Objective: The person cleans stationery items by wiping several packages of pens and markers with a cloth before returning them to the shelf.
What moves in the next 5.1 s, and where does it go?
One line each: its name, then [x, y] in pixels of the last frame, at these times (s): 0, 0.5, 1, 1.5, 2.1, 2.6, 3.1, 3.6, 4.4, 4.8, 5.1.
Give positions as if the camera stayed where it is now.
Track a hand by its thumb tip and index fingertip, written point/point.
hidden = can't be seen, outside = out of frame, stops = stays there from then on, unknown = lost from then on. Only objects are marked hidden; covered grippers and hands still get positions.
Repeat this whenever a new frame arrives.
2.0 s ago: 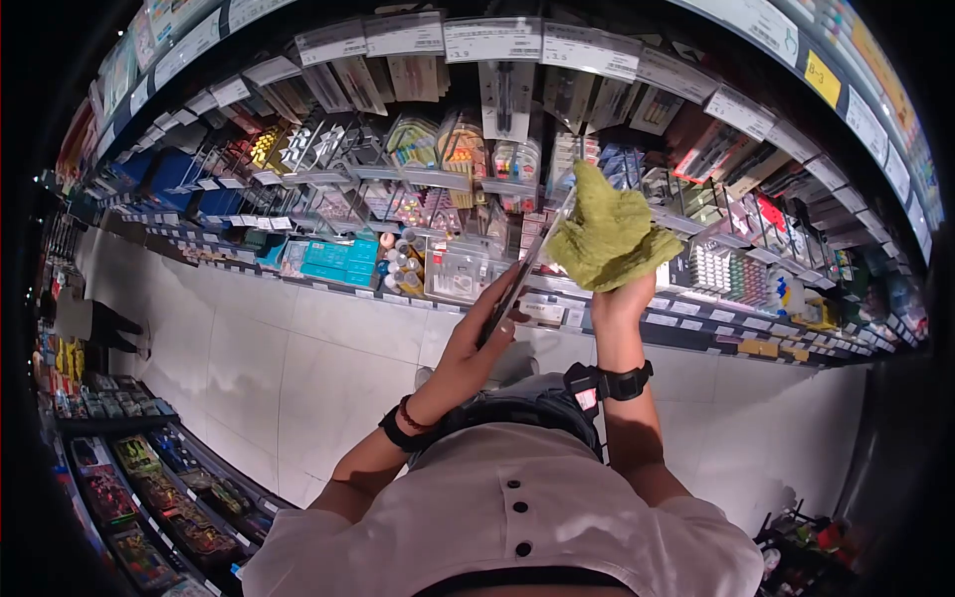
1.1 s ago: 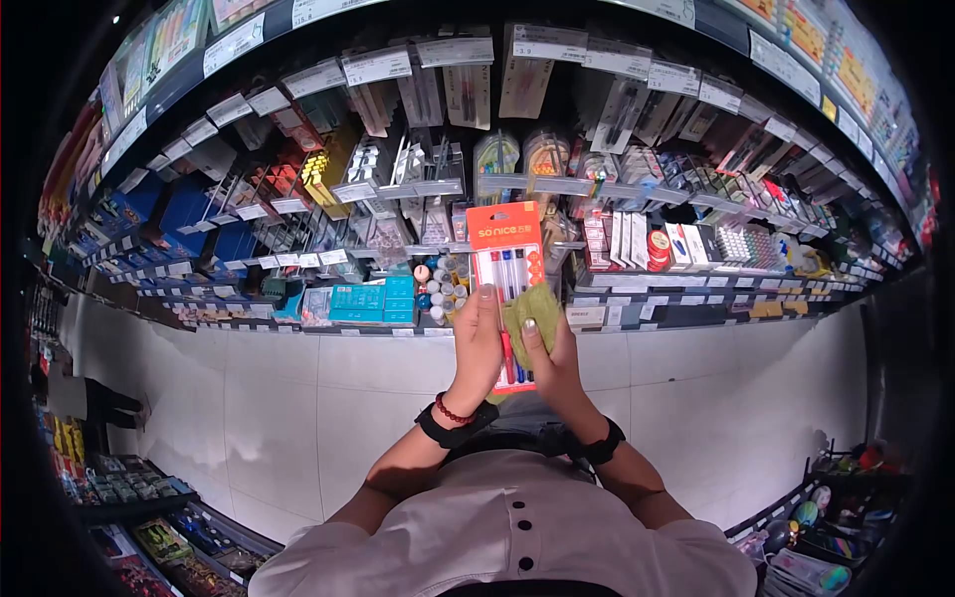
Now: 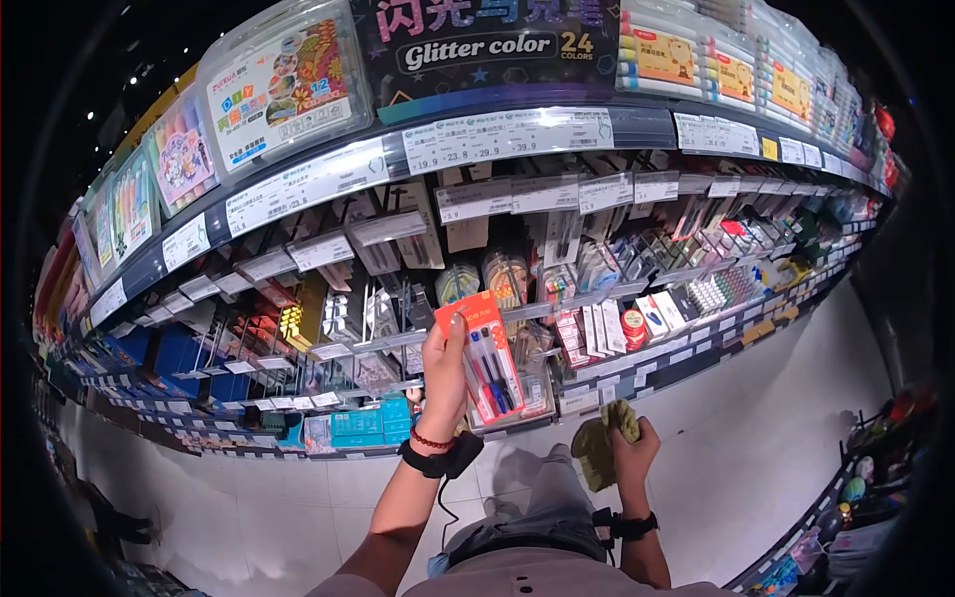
green cleaning cloth: [601, 445] [672, 386] [680, 361] [635, 380] [625, 369] [668, 389] [681, 402] [666, 322] [662, 273] [685, 312] [647, 297]
red pen pack with white back: [485, 358] [528, 257] [526, 262] [534, 259] hidden hidden hidden hidden hidden hidden hidden
red pen pack with white back: hidden hidden hidden hidden [616, 326] [627, 339] [619, 318] [585, 302] [641, 335] [659, 313] [625, 309]
left hand: [455, 318]/[472, 309] [503, 216]/[496, 201] [497, 202]/[482, 190] [494, 200]/[488, 185] [493, 226]/[480, 218] [568, 323]/[576, 330] [641, 326]/[644, 293] [541, 278]/[591, 265] [668, 359]/[651, 319] [640, 344]/[650, 342] [614, 325]/[621, 332]
right hand: [617, 430]/[628, 436] [692, 364]/[694, 370] [690, 338]/[694, 338] [635, 351]/[635, 350] [628, 349]/[624, 350] [661, 362]/[658, 366] [664, 375]/[663, 375] [669, 342]/[674, 288] [649, 253]/[654, 258] [708, 243]/[690, 248] [670, 273]/[647, 271]

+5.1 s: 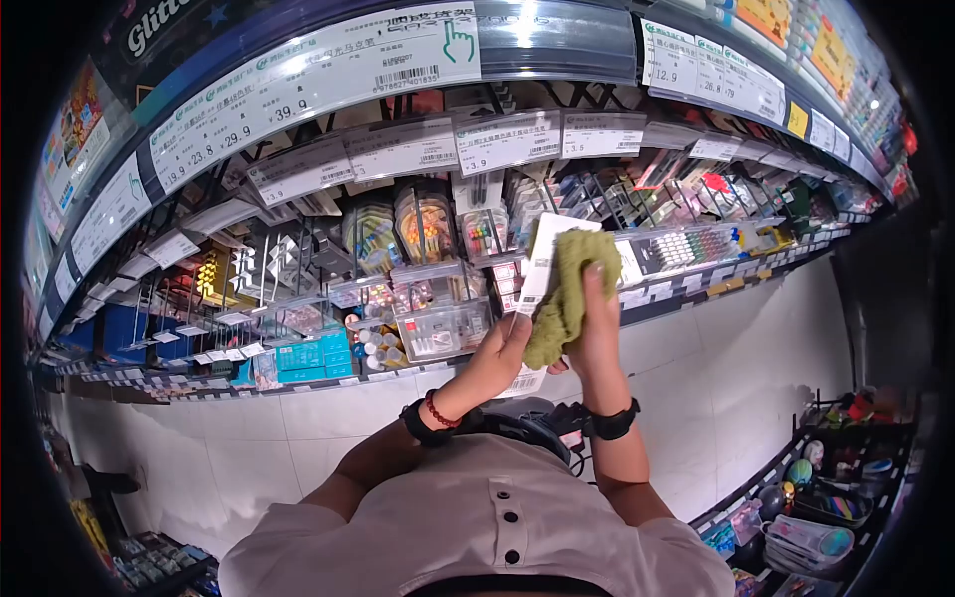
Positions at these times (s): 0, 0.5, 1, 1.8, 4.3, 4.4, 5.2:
green cleaning cloth: [570, 291] [580, 299] [570, 312] [555, 298] [566, 318] [563, 313] [567, 320]
red pen pack with white back: [540, 298] [555, 306] [547, 337] [489, 310] hidden hidden hidden
left hand: [523, 317]/[538, 319] [539, 328]/[526, 278] [498, 301]/[520, 267] [478, 270]/[468, 269] [369, 176]/[361, 160] [376, 215]/[373, 197] [390, 289]/[395, 280]
right hand: [609, 265]/[578, 250] [596, 281]/[572, 283] [579, 283]/[547, 287] [568, 304]/[549, 292] [563, 302]/[556, 305] [559, 299]/[551, 300] [569, 303]/[563, 303]

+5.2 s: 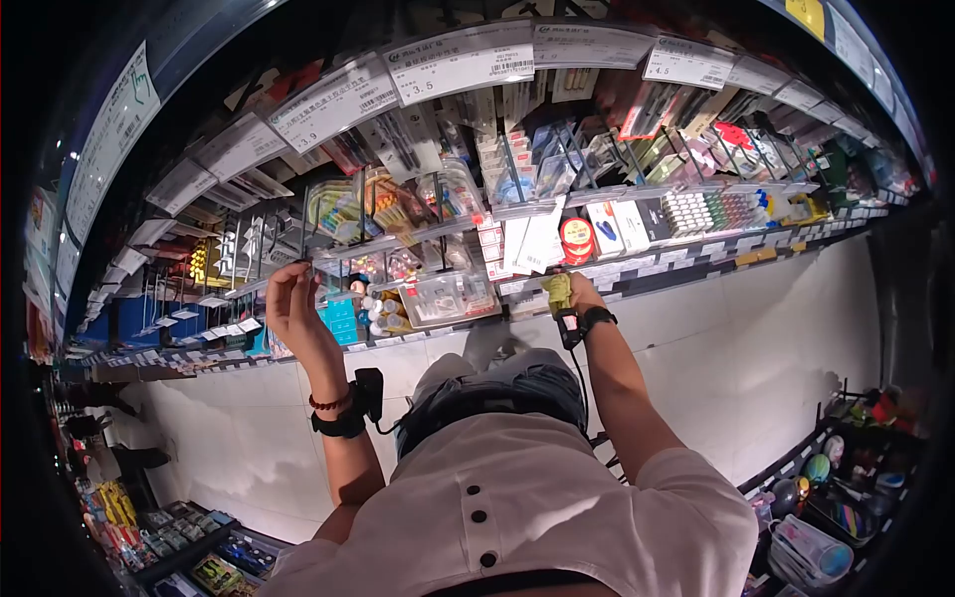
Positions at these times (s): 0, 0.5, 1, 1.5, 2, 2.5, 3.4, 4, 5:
green cleaning cloth: [558, 291] [548, 291] [575, 291] [620, 427] [468, 462] [332, 409] [416, 378] [499, 397] [471, 407]
red pen pack with white back: [540, 239] [540, 239] [548, 239] [561, 328] [368, 325] [396, 358] [375, 421] [394, 359] [431, 366]
left hand: [299, 276]/[303, 267] [302, 272]/[307, 268] [335, 265]/[339, 256] [490, 336]/[503, 340] [336, 297]/[409, 306] [346, 387]/[394, 364] [350, 413]/[396, 379] [364, 410]/[387, 363] [364, 373]/[374, 376]
right hand: [562, 272]/[553, 271] [546, 267]/[541, 278] [572, 256]/[569, 255] [628, 383]/[629, 389] [497, 424]/[493, 401] [330, 407]/[342, 373] [396, 376]/[415, 366] [550, 449]/[548, 363] [422, 392]/[443, 366]

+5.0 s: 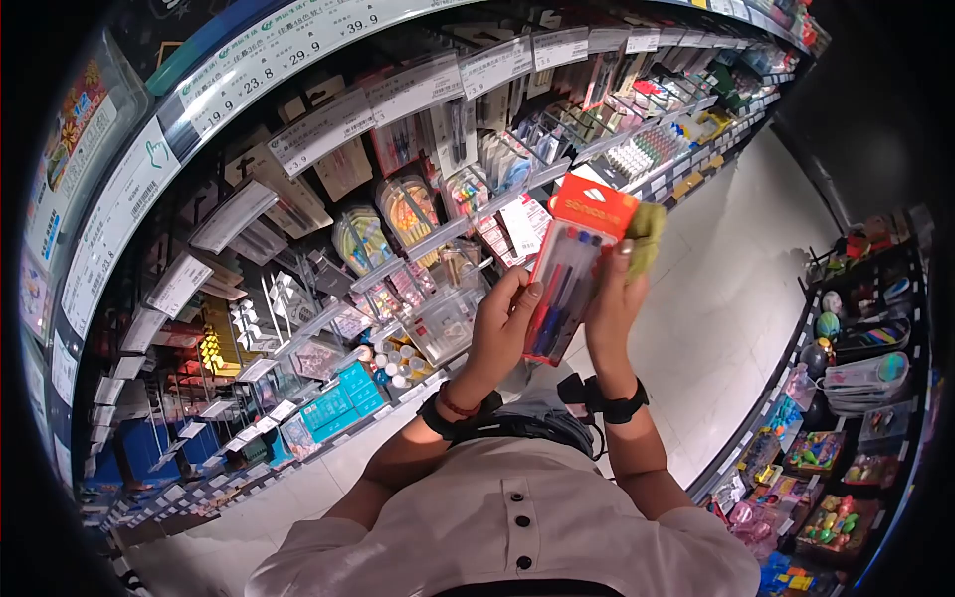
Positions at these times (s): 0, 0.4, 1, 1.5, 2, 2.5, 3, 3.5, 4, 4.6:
green cleaning cloth: [645, 239] [564, 291] [576, 293] [556, 285] [619, 252] [568, 263] [541, 258] [577, 234] [687, 213] [601, 165]
red pen pack with white back: [571, 272] [503, 241] [494, 258] [472, 241] [431, 171] [424, 172] [419, 175] [433, 147] [433, 147] hidden
red pen pack with white back: [521, 227] [521, 227] [521, 227] [521, 227] [521, 227] [521, 227] [521, 227] [548, 215] [619, 229] [481, 248]
left hand: [537, 285]/[537, 295] [480, 262]/[492, 268] [460, 219]/[486, 200] [421, 177]/[433, 169] [381, 115]/[369, 108] [363, 108]/[350, 102] [369, 103]/[359, 96] [350, 116]/[336, 110] [567, 268]/[543, 230] [401, 266]/[456, 206]
right hand: [612, 246]/[602, 240] [535, 297]/[537, 293] [552, 313]/[551, 283] [538, 302]/[541, 283] [607, 253]/[609, 251] [562, 250]/[555, 253] [539, 238]/[529, 243] [569, 230]/[569, 225] [679, 226]/[661, 204] [614, 175]/[584, 173]

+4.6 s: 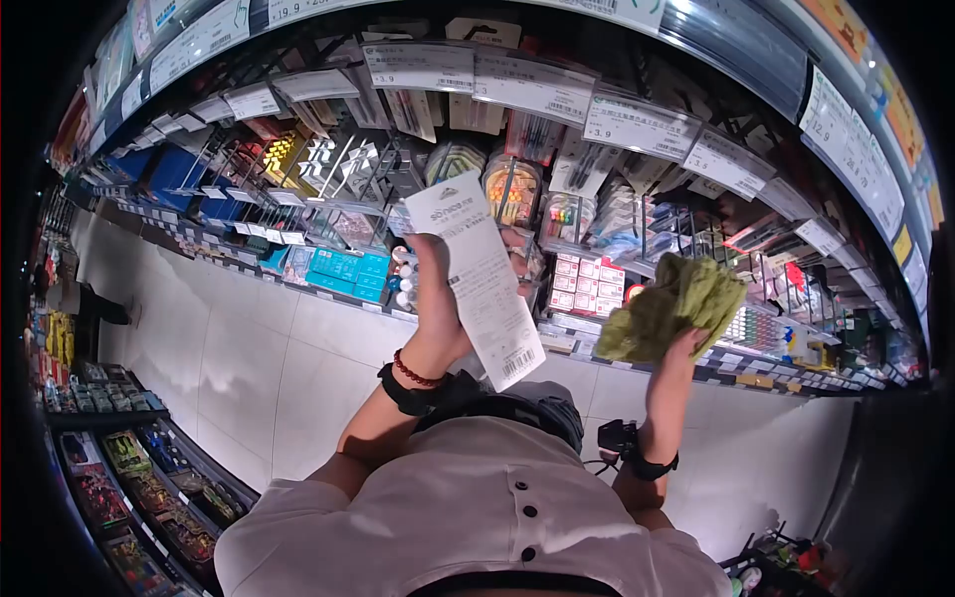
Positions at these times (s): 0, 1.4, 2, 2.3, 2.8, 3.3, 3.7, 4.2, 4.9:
green cleaning cloth: [671, 309] [593, 283] [543, 283] [575, 295] [605, 322] [640, 372] [634, 382] [637, 393] [620, 386]
red pen pack with white back: [480, 279] [536, 246] [473, 242] [478, 228] [503, 180] [530, 164] [538, 170] [543, 173] [534, 173]
left hand: [405, 232]/[503, 224] [527, 279]/[526, 254] [468, 191]/[499, 193] [456, 216]/[491, 185] [503, 144]/[518, 143] [509, 98]/[517, 78] [524, 89]/[525, 70] [492, 63]/[519, 59] [514, 107]/[522, 91]
right hand: [669, 331]/[655, 299] [569, 272]/[576, 257] [523, 279]/[531, 267] [579, 273]/[570, 260] [595, 329]/[605, 327] [641, 365]/[645, 363] [632, 378]/[638, 374] [635, 388]/[641, 385] [616, 385]/[622, 381]

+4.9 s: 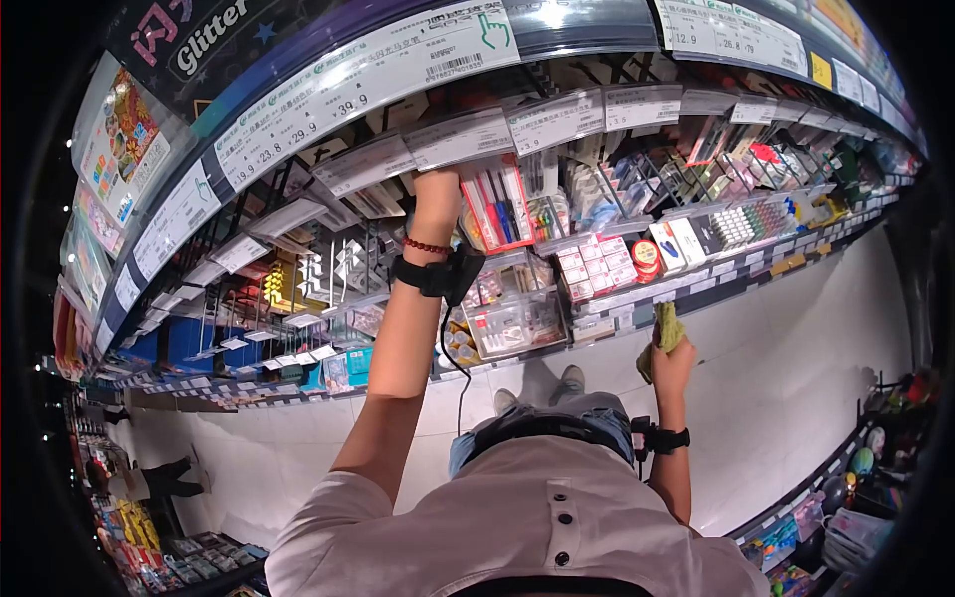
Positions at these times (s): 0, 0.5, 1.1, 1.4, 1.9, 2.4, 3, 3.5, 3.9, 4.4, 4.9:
green cleaning cloth: [662, 336] [668, 338] [656, 338] [657, 345] [659, 345] [656, 345] [655, 345] [654, 349] [639, 339] [615, 379] [653, 396]
red pen pack with white back: [495, 200] [483, 180] stops
bunch of beige pen packs: hidden [369, 208] [369, 208] [369, 208] [376, 203] [427, 193] [428, 197] [430, 221] [446, 250] [554, 302] [614, 309]
left hand: [451, 153]/[450, 136] [413, 161]/[407, 151] [434, 140]/[430, 128] [422, 145]/[417, 133] [424, 161]/[418, 147] [421, 158]/[414, 141] [413, 152]/[406, 138] [373, 165]/[376, 155] [368, 198]/[383, 185] [507, 234]/[533, 231] [585, 246]/[605, 234]
right hand: [658, 337]/[662, 330] [664, 338]/[668, 330] [652, 337]/[657, 332] [654, 346]/[658, 339] [654, 347]/[658, 338] [653, 347]/[656, 339] [651, 349]/[653, 341] [647, 349]/[651, 344] [633, 340]/[635, 336] [604, 332]/[580, 332] [644, 351]/[623, 342]

